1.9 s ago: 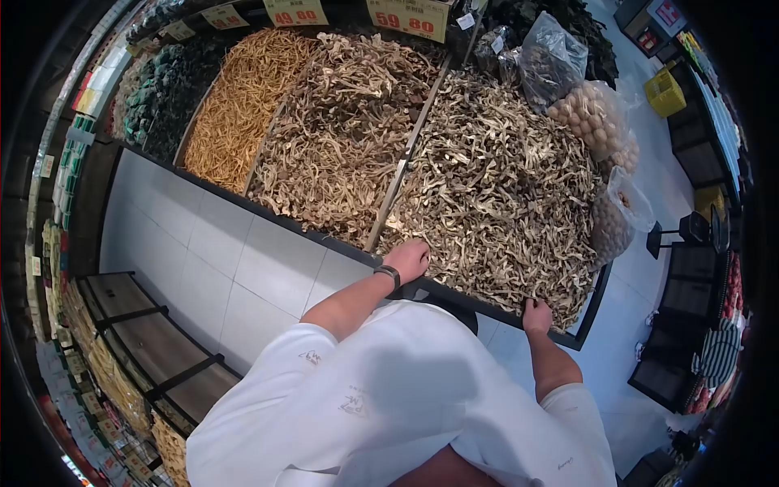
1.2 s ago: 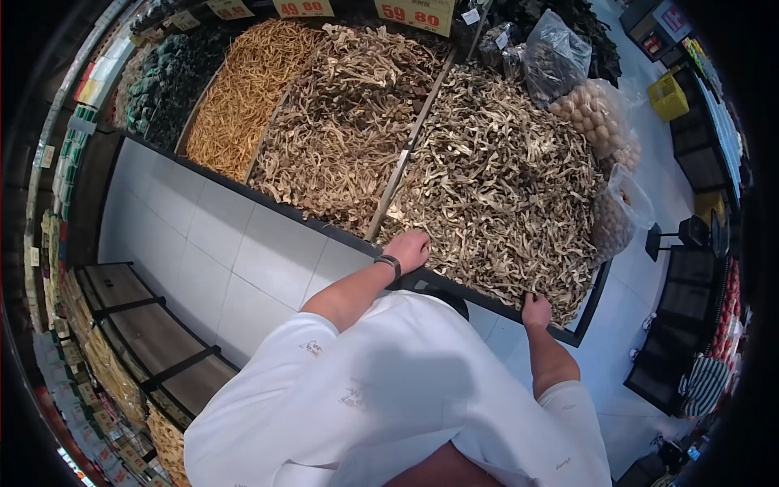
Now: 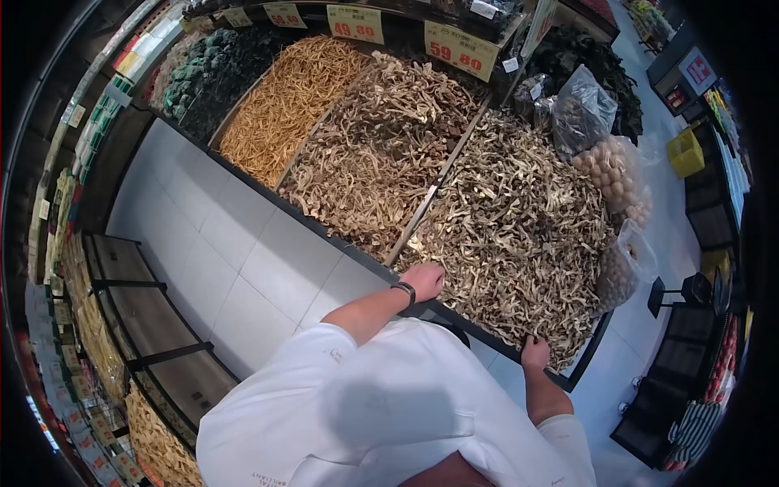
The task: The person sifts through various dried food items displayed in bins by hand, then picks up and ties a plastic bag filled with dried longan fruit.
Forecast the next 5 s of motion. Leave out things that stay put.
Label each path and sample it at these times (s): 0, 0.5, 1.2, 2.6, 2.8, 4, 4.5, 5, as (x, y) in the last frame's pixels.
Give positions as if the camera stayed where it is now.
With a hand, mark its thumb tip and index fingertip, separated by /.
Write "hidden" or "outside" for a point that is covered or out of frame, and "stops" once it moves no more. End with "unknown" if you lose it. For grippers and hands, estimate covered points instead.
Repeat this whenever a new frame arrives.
left hand: (441, 279)/(440, 278) (435, 282)/(436, 276) (452, 282)/(466, 262) (452, 261)/(461, 227) (455, 265)/(463, 234) (467, 254)/(468, 221) (480, 255)/(485, 230) (493, 257)/(491, 245)
right hand: (531, 336)/(533, 342) (532, 342)/(533, 345) (473, 303)/(485, 286) (471, 287)/(485, 271) (479, 290)/(490, 272) (489, 276)/(507, 250) (480, 271)/(502, 245) (483, 267)/(499, 245)

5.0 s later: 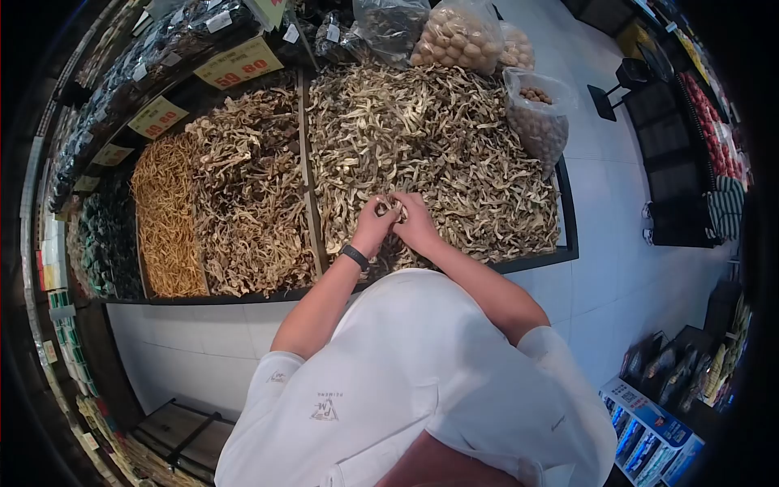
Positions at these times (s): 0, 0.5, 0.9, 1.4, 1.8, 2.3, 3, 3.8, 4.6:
handful of dried mushroom strips: (387, 206) (375, 134) (372, 108) hidden hidden hidden hidden hidden hidden
left hand: (398, 210)/(390, 200) (378, 130)/(372, 125) (351, 101)/(354, 100) (346, 137)/(346, 135) (345, 166)/(344, 166) (356, 214)/(351, 207) (397, 263)/(398, 241) (393, 257)/(386, 229) (407, 266)/(405, 237)
right hand: (396, 226)/(395, 196) (383, 146)/(382, 120) (396, 110)/(392, 89) (411, 122)/(403, 101) (449, 184)/(448, 169) (446, 241)/(447, 218) (427, 240)/(421, 230) (455, 242)/(467, 211) (448, 255)/(464, 208)

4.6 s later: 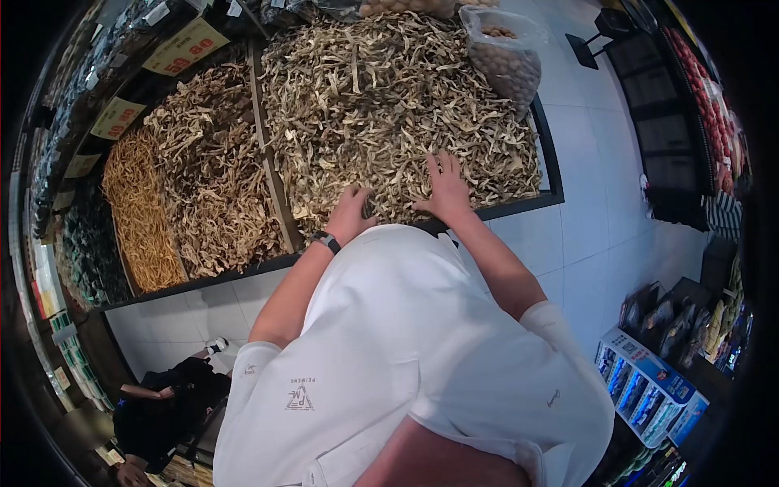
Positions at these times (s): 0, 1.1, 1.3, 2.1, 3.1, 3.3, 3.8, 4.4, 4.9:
right hand: (419, 206)/(430, 154) (420, 182)/(416, 165) (418, 165)/(417, 147) (395, 62)/(398, 33) (474, 185)/(480, 168) (479, 178)/(489, 159) (459, 154)/(487, 125) (467, 151)/(468, 123) (472, 143)/(471, 126)

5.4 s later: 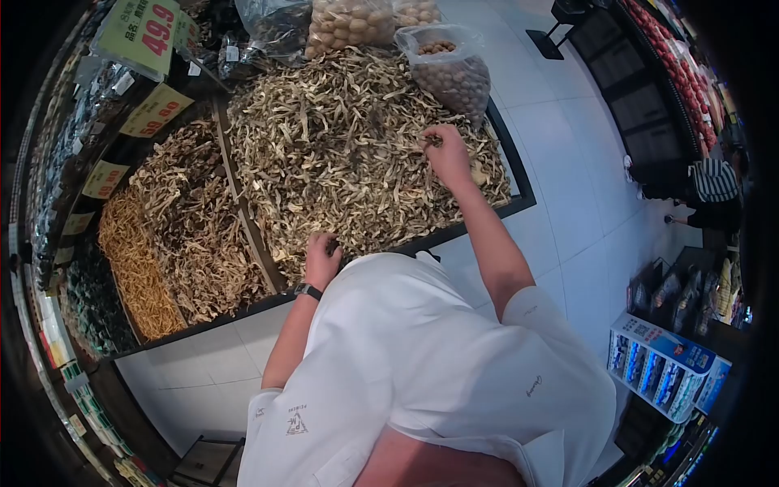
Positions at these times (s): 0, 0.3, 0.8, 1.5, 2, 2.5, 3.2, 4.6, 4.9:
small bunch of dried mushroom strips: (431, 141) (384, 103) hidden hidden hidden hidden hidden hidden hidden
right hand: (425, 145)/(426, 135) (373, 109)/(377, 90) (413, 173)/(415, 158) (394, 190)/(391, 176) (404, 197)/(407, 195) (392, 239)/(393, 233) (391, 233)/(390, 232) (360, 255)/(334, 241) (356, 253)/(332, 244)

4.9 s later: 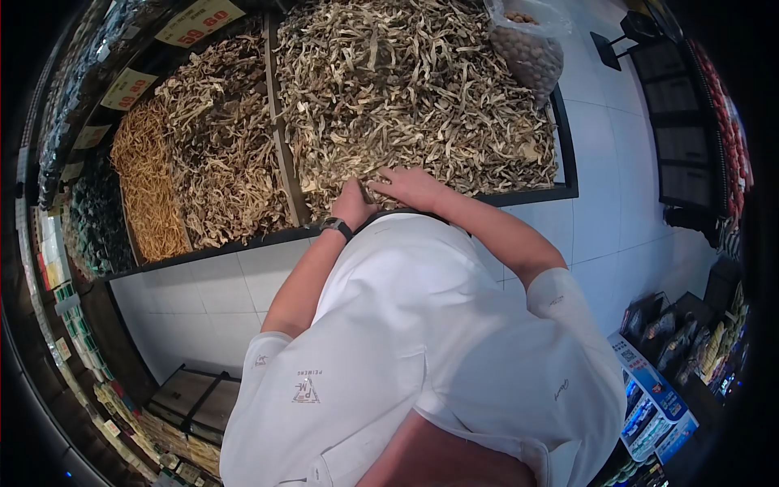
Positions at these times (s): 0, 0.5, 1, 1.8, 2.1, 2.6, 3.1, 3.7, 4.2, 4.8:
left hand: (377, 209)/(357, 187) (373, 194)/(362, 191) (331, 153)/(320, 142) (395, 182)/(372, 148) (337, 189)/(310, 170) (248, 239)/(229, 224) (222, 249)/(197, 236) (229, 229)/(200, 218) (222, 234)/(194, 224) (160, 238)/(143, 232)
right hand: (395, 199)/(373, 184) (388, 198)/(378, 188) (393, 135)/(384, 113) (389, 152)/(373, 154) (348, 165)/(329, 155) (297, 228)/(299, 209) (247, 254)/(227, 233) (246, 238)/(224, 217) (239, 238)/(227, 223) (195, 242)/(189, 228)

